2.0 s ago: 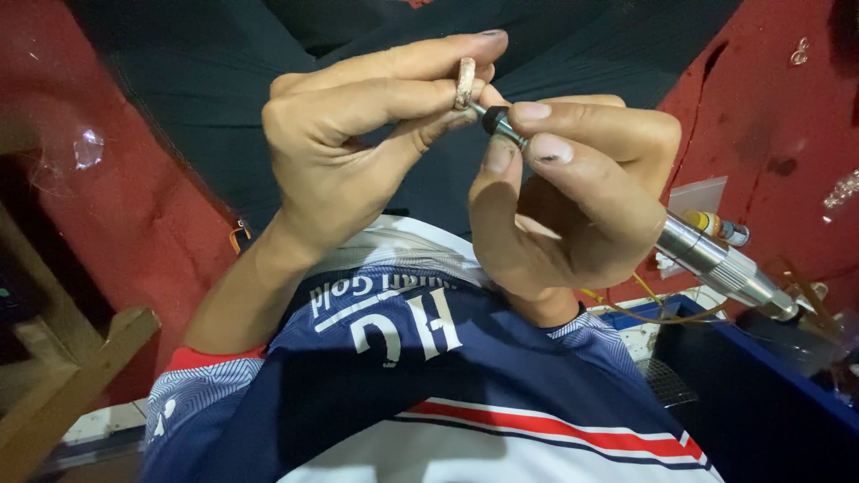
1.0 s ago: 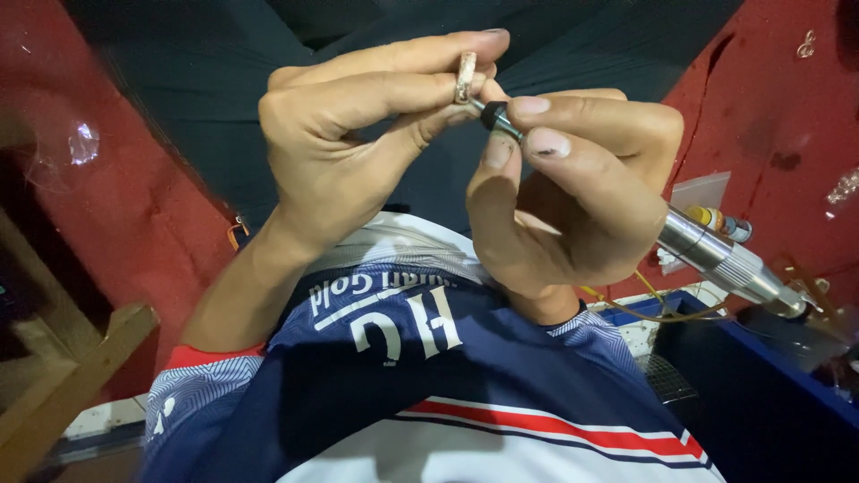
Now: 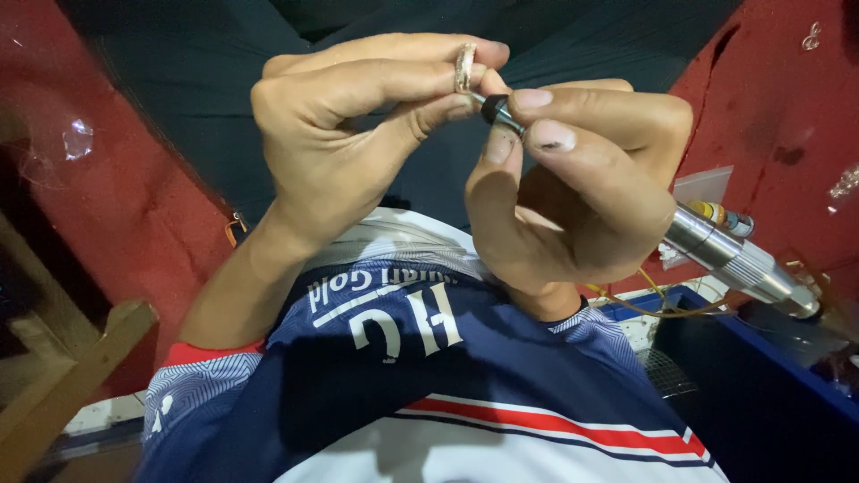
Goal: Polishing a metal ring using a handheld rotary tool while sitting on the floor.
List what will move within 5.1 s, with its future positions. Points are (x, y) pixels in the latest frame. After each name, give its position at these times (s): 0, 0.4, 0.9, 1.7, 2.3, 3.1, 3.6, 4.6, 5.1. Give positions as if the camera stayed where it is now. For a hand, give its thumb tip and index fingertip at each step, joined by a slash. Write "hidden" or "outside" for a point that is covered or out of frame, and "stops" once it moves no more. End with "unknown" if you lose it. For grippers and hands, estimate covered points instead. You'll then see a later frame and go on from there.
silver rotary tool handpiece: (675, 225) (673, 225) (672, 222) (675, 220) (668, 218) (672, 219) (672, 218) (667, 213) (662, 211)
left hand: (481, 102)/(480, 89) (482, 106)/(476, 86) (483, 99)/(474, 84) (475, 76)/(474, 77) (468, 71)/(471, 76) (468, 72)/(474, 72) (463, 70)/(469, 74) (450, 72)/(465, 64) (454, 71)/(459, 64)
right hand: (513, 123)/(552, 133) (512, 122)/(552, 133) (507, 120)/(549, 132) (508, 112)/(551, 128) (509, 121)/(540, 120) (509, 116)/(545, 122) (508, 116)/(544, 121) (506, 108)/(548, 114) (501, 103)/(540, 107)

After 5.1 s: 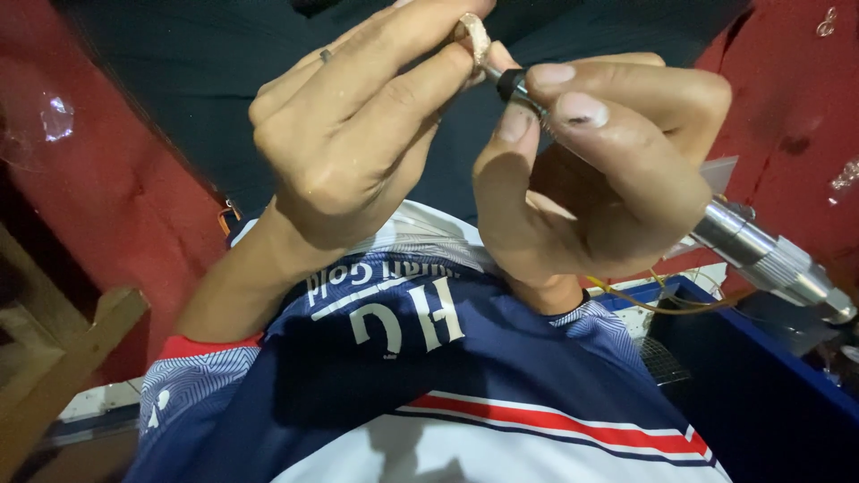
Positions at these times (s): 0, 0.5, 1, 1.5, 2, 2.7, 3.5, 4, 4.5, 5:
rose gold ring: (475, 39) (474, 50) (479, 57) (483, 65) (481, 72) (487, 61) (487, 56) (490, 51) (482, 49) (477, 50)
silver rotary tool handpiece: (707, 221) (697, 224) (701, 227) (705, 231) (692, 229) (687, 219) stops
left hand: (472, 56)/(478, 48) (473, 69)/(483, 55) (471, 68)/(486, 62) (455, 70)/(491, 68) (448, 77)/(487, 77) (446, 73)/(493, 57) (471, 64)/(495, 61) (494, 59)/(500, 60) (485, 65)/(490, 58) (483, 64)/(486, 54)
right hand: (524, 93)/(579, 102) (517, 106)/(560, 110) (523, 108)/(572, 132) (530, 114)/(580, 141) (524, 118)/(568, 151) (524, 99)/(569, 128) (531, 102)/(571, 129) (538, 102)/(576, 128) (533, 106)/(574, 126) (531, 102)/(574, 130)

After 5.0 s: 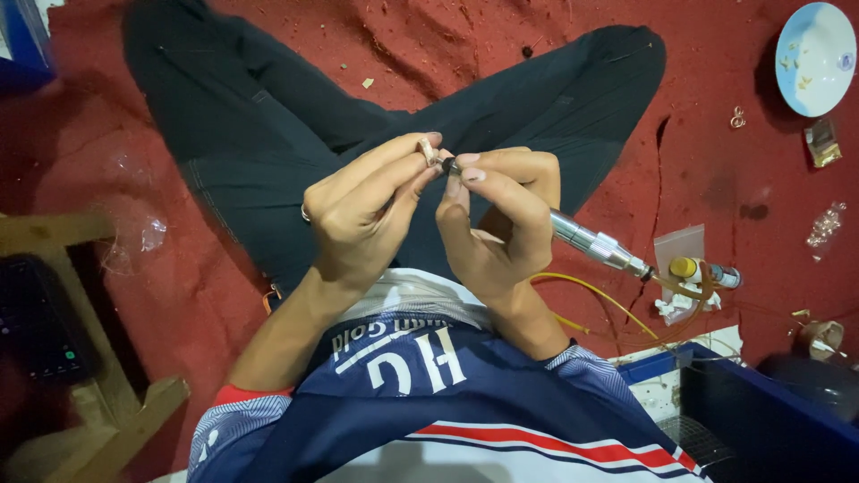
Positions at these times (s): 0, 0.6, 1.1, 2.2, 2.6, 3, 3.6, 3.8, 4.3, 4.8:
silver rotary tool handpiece: (556, 223) (555, 222) (555, 222) (549, 221) (554, 219) (551, 217) (555, 218) (553, 217) (551, 216) (578, 175)
left hand: (433, 157)/(431, 152) (436, 159)/(432, 152) (436, 159)/(435, 151) (432, 161)/(430, 151) (435, 163)/(432, 153) (432, 160)/(431, 151) (435, 159)/(433, 154) (435, 158)/(433, 153) (427, 160)/(432, 163) (443, 167)/(422, 167)
right hand: (459, 173)/(471, 178) (455, 169)/(468, 177) (457, 169)/(471, 178) (452, 174)/(463, 178) (459, 171)/(472, 176) (453, 172)/(467, 173) (461, 167)/(472, 174) (457, 170)/(470, 175) (455, 170)/(467, 172) (513, 156)/(661, 126)

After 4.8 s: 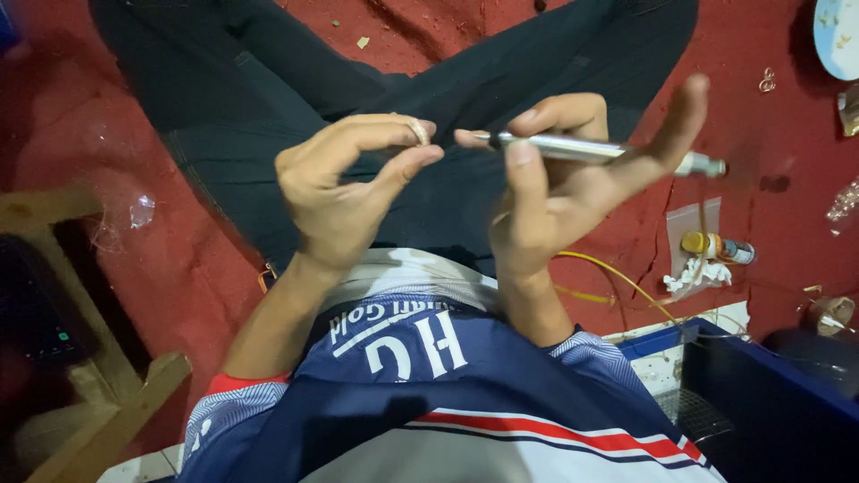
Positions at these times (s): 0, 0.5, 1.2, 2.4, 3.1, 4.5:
rose gold ring: (419, 133) (400, 149) (406, 118) (434, 147) stops
silver rotary tool handpiece: (597, 152) (563, 118) (610, 103) (569, 250) (569, 257) (566, 241)
left hand: (444, 142)/(420, 142) (426, 171)/(388, 132) (437, 158)/(426, 111) (456, 166)/(447, 154) (450, 162)/(451, 153) (435, 146)/(444, 156)
right hand: (524, 128)/(698, 93) (521, 127)/(661, 67) (542, 107)/(706, 84) (475, 207)/(586, 219) (464, 213)/(571, 222) (460, 190)/(565, 203)

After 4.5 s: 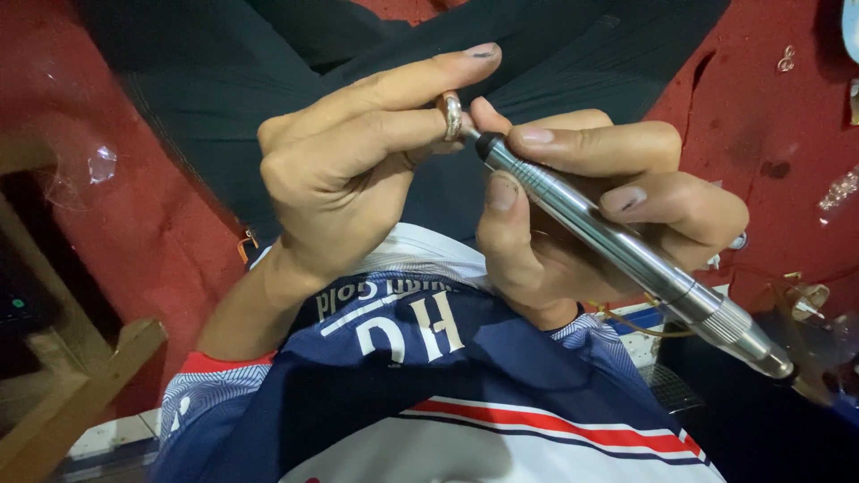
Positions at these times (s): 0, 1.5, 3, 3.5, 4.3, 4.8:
silver rotary tool handpiece: (620, 247) (624, 241) (604, 253) (600, 257) (592, 248) (595, 243)
left hand: (457, 115)/(469, 128) (455, 112)/(471, 124) (455, 106)/(460, 113) stops
right hand: (489, 173)/(628, 202) (494, 164)/(577, 149) (492, 173)/(602, 199) (488, 172)/(601, 198) (482, 172)/(590, 190) (486, 166)/(593, 188)

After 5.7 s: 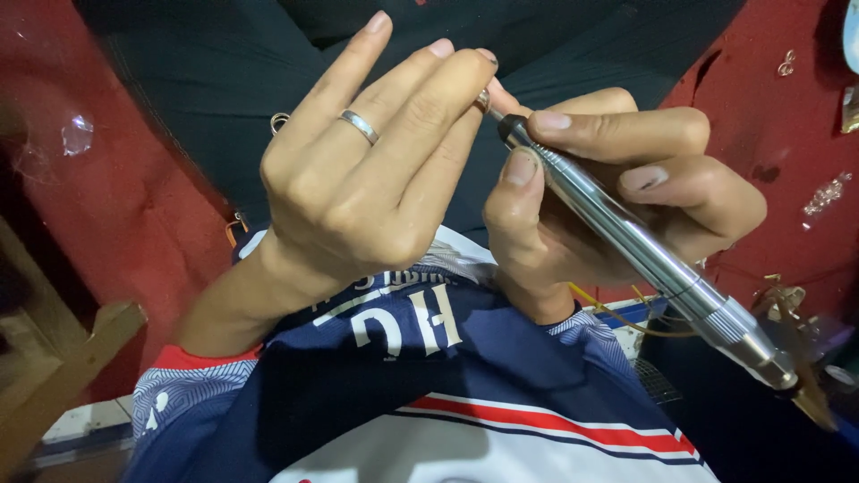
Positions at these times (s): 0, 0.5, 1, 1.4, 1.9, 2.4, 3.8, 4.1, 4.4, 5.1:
silver rotary tool handpiece: (642, 248) (633, 244) (632, 243) (637, 243) (642, 243) (641, 241) (633, 237) (636, 238) (637, 239) (628, 234)
left hand: (498, 81)/(483, 102) (491, 84)/(485, 90) (494, 84)/(476, 109) (486, 91)/(487, 96) (477, 92)/(485, 104) (483, 88)/(486, 105) (484, 92)/(486, 98) (487, 97)/(485, 96) (486, 99)/(486, 94) (482, 92)/(481, 102)
right hand: (518, 153)/(646, 184) (512, 150)/(634, 180) (514, 151)/(634, 180) (513, 147)/(634, 176) (519, 147)/(639, 176) (522, 146)/(638, 181) (513, 148)/(627, 176) (514, 146)/(629, 172) (512, 147)/(629, 175) (513, 149)/(619, 173)

